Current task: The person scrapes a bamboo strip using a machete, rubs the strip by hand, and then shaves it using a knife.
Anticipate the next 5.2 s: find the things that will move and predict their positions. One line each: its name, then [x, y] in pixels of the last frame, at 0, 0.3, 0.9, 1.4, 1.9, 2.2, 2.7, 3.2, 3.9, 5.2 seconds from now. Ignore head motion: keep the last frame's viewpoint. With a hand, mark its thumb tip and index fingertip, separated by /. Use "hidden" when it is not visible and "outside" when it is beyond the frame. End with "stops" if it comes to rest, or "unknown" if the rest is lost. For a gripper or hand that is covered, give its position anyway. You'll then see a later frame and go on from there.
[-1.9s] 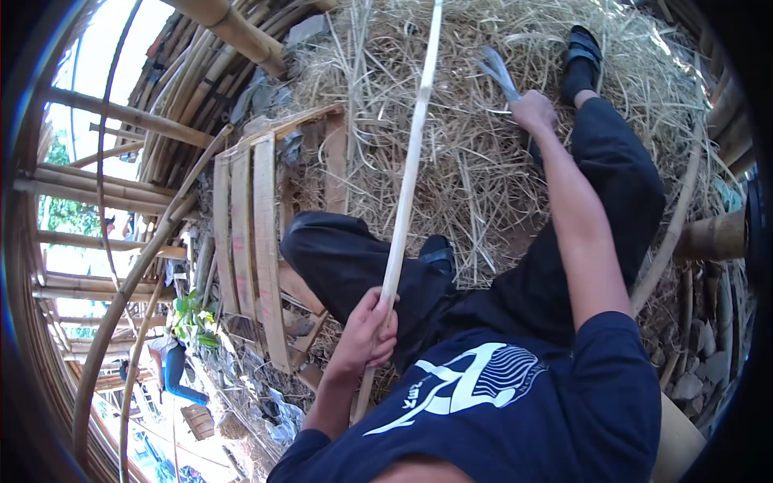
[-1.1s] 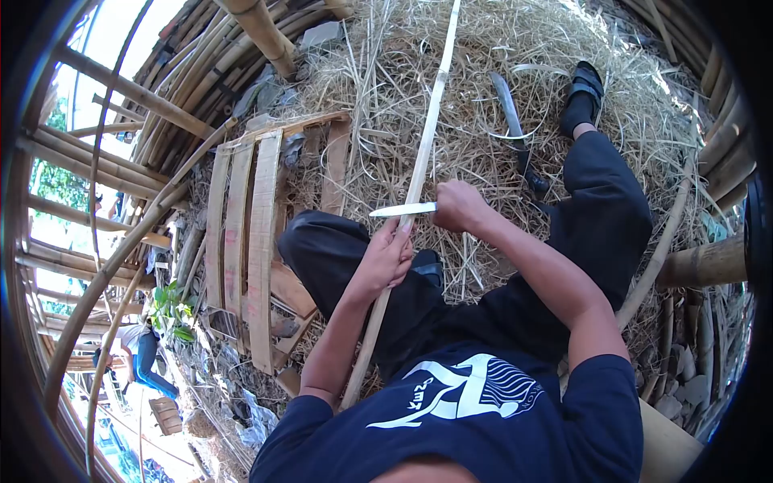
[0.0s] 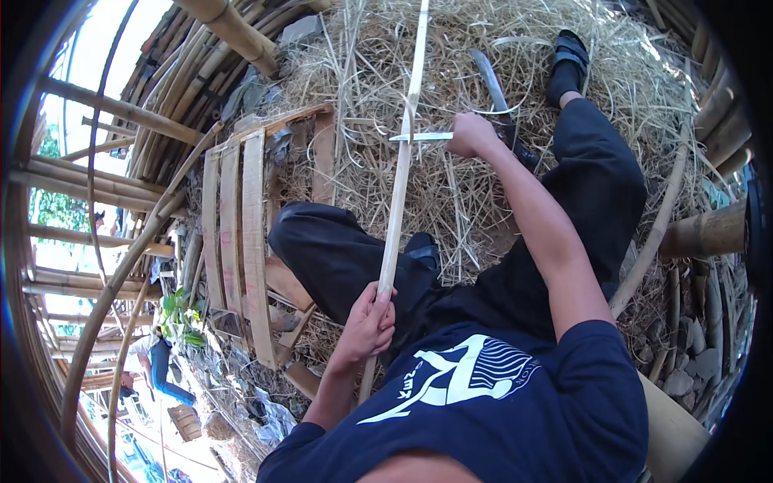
long pale bamboo strip: [400, 187] [387, 178] [382, 169] [398, 138] [400, 154] [403, 169] [400, 160] [408, 167] [387, 176] [397, 173]
small knife with black handle: [441, 136] [435, 140] [423, 140] [418, 149] [415, 161] [420, 152] [416, 173] [428, 136] [408, 154] [423, 124]
left hand: [383, 292]/[396, 294] [381, 263]/[387, 272] [394, 212]/[388, 227] [405, 174]/[400, 188] [408, 178]/[403, 189] [410, 178]/[405, 191] [407, 181]/[403, 197] [413, 197]/[408, 208] [392, 202]/[385, 212] [399, 227]/[389, 234]
right hand: [453, 144]/[462, 136] [454, 152]/[458, 145] [445, 144]/[453, 136] [440, 151]/[446, 146] [433, 161]/[441, 157] [438, 155]/[447, 152] [432, 173]/[443, 169] [446, 136]/[452, 133] [434, 159]/[443, 157] [441, 130]/[448, 129]

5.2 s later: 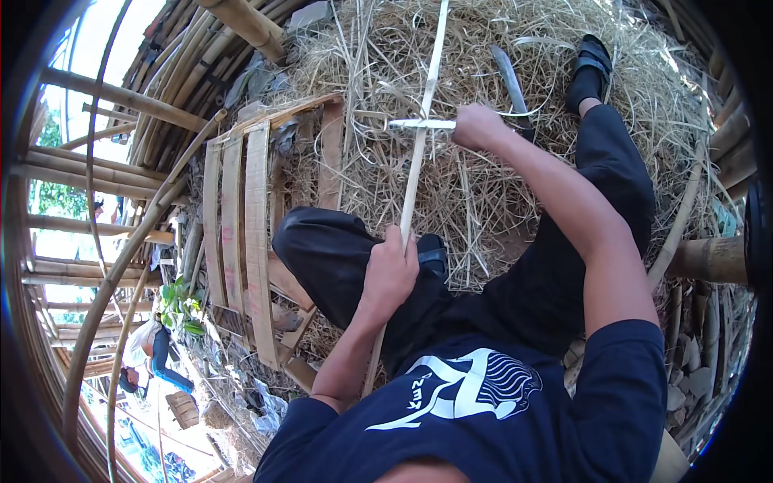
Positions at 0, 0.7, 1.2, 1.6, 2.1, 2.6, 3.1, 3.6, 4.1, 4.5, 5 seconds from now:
long pale bamboo strip: [413, 179] [411, 186] [412, 191] [415, 192] [416, 183] [411, 187] [404, 184] [408, 189] [409, 186] [405, 182] [412, 162]
small knife with black handle: [441, 124] [434, 127] [434, 129] [493, 38] [439, 164] [439, 143] [440, 129] [437, 142] [462, 115] [430, 138] [447, 92]
left hand: [412, 237]/[401, 244] [408, 244]/[397, 250] [406, 256]/[397, 259] [397, 289]/[387, 297] [401, 261]/[397, 274] [404, 251]/[397, 265] [400, 254]/[393, 271] [405, 257]/[397, 271] [399, 263]/[392, 275] [397, 258]/[393, 270] [398, 256]/[396, 268]
right hand: [460, 133]/[466, 131] [455, 130]/[460, 128] [457, 128]/[462, 123] [505, 53]/[515, 50] [464, 175]/[469, 172] [460, 148]/[465, 145] [458, 145]/[463, 141] [458, 150]/[464, 147] [477, 124]/[485, 124] [447, 153]/[456, 151] [462, 100]/[479, 94]

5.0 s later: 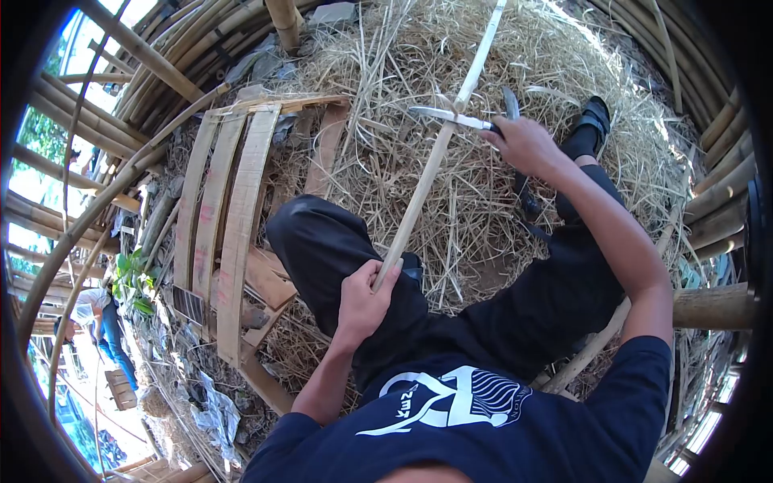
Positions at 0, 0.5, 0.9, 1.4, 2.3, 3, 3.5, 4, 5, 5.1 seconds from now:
small knife with black handle: [471, 122] [513, 75] [438, 180] [438, 205] [421, 218] [482, 121] [438, 187] [437, 197] [471, 133] [449, 165]
left hand: [397, 267]/[390, 279] [395, 267]/[390, 281] [402, 261]/[396, 270] stops
right hand: [484, 133]/[498, 131] [524, 91]/[530, 99] [460, 188]/[475, 185] [458, 204]/[475, 192] [447, 212]/[463, 205] [490, 154]/[506, 152] [461, 168]/[476, 160] [471, 190]/[470, 179] [490, 144]/[500, 154] [471, 172]/[484, 173]

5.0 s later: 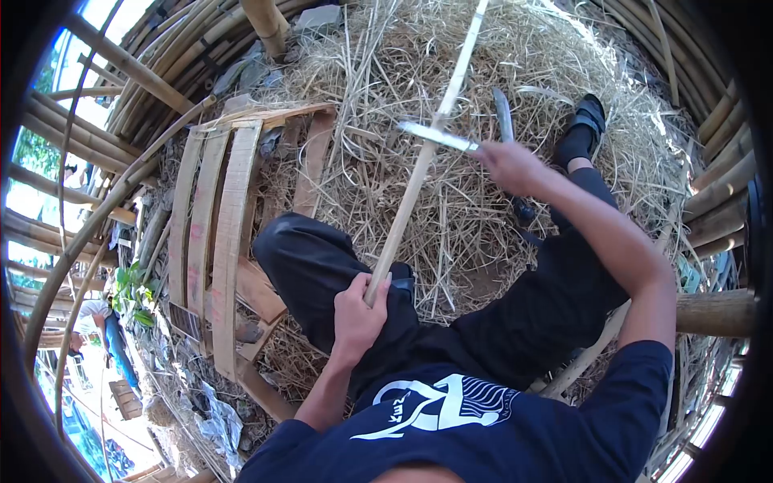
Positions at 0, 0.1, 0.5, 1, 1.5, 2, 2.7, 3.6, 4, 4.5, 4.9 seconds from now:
long pale bamboo strip: [412, 191] [407, 192] [404, 191] [402, 197] [399, 194] [398, 193] [396, 189] [398, 195] [400, 191] [411, 190] [416, 189]
small knife with black handle: [457, 142] [434, 179] [478, 92] [437, 170] [446, 120] [450, 114] [411, 197] [445, 120] [441, 135] [438, 164] [413, 217]
right hand: [476, 154]/[487, 163] [456, 185]/[470, 185] [496, 105]/[505, 114] [459, 176]/[473, 175] [463, 144]/[479, 145] [465, 118]/[481, 123] [438, 195]/[455, 189] [461, 132]/[474, 131] [477, 136]/[478, 131] [465, 170]/[482, 167] [437, 223]/[457, 222]

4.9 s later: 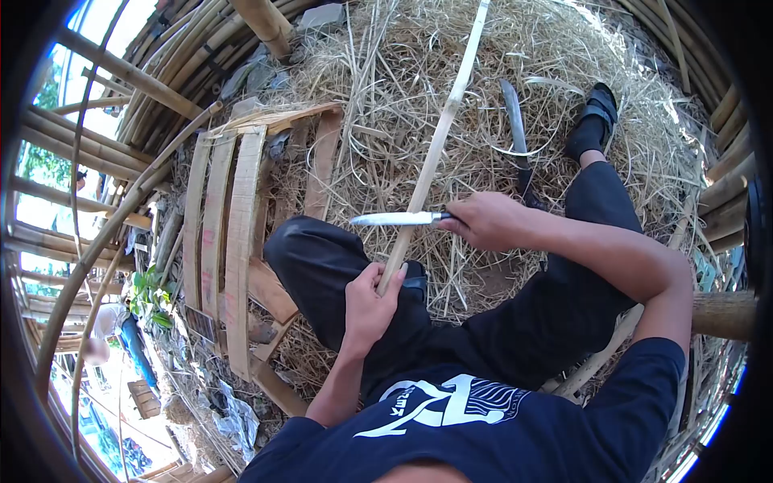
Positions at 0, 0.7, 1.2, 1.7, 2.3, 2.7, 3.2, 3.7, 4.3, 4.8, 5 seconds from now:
long pale bamboo strip: [422, 190] [409, 177] [400, 166] [387, 175] [383, 179] [396, 177] [411, 181] [408, 179] [415, 188] [419, 183] [418, 175]
small knife with black handle: [418, 219] [489, 91] [410, 224] [445, 139] [451, 138] [420, 201] [419, 209] [422, 204] [463, 98] [468, 94] [432, 139]
left hand: [400, 271]/[394, 277] [388, 272]/[383, 271] [386, 252]/[380, 244] [376, 260]/[369, 256] [375, 264]/[371, 261] [381, 266]/[376, 265] [392, 267]/[386, 266] [391, 264]/[387, 264] [392, 272]/[389, 272] [393, 272]/[388, 269] [394, 266]/[391, 266]
right hand: [442, 225]/[464, 223] [505, 108]/[516, 123] [439, 225]/[459, 216] [464, 140]/[487, 138] [467, 150]/[488, 163] [449, 194]/[461, 186] [451, 182]/[470, 175] [451, 194]/[462, 187] [472, 143]/[491, 141] [484, 110]/[504, 113] [457, 145]/[481, 153]

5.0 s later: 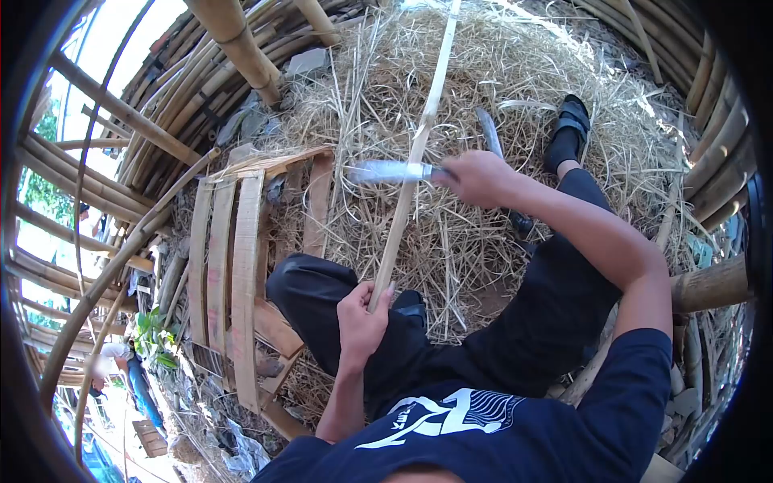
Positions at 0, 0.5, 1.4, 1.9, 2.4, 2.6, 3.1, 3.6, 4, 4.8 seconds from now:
long pale bamboo strip: [403, 205] [397, 205] [393, 210] [400, 206] [399, 206] [383, 204] [385, 219] [386, 218] [402, 205] [413, 219]
small knife with black handle: [413, 171] [405, 183] [439, 128] [433, 122] [433, 137] [401, 214] [441, 133] [406, 187] [416, 175] [414, 164]
left hand: [389, 289]/[387, 291] [385, 290]/[381, 291] [382, 295]/[381, 297] [386, 290]/[385, 293] [387, 290]/[386, 292] [373, 291]/[374, 294] [372, 309]/[371, 310] [377, 299]/[377, 301] [397, 269]/[397, 270] [408, 302]/[405, 316]
right hand: [436, 174]/[458, 179] [427, 172]/[444, 183] [460, 139]/[485, 146] [449, 140]/[470, 143] [453, 145]/[473, 158] [436, 211]/[453, 201] [469, 143]/[475, 141] [429, 195]/[442, 187] [402, 189]/[420, 201] [406, 192]/[422, 200]

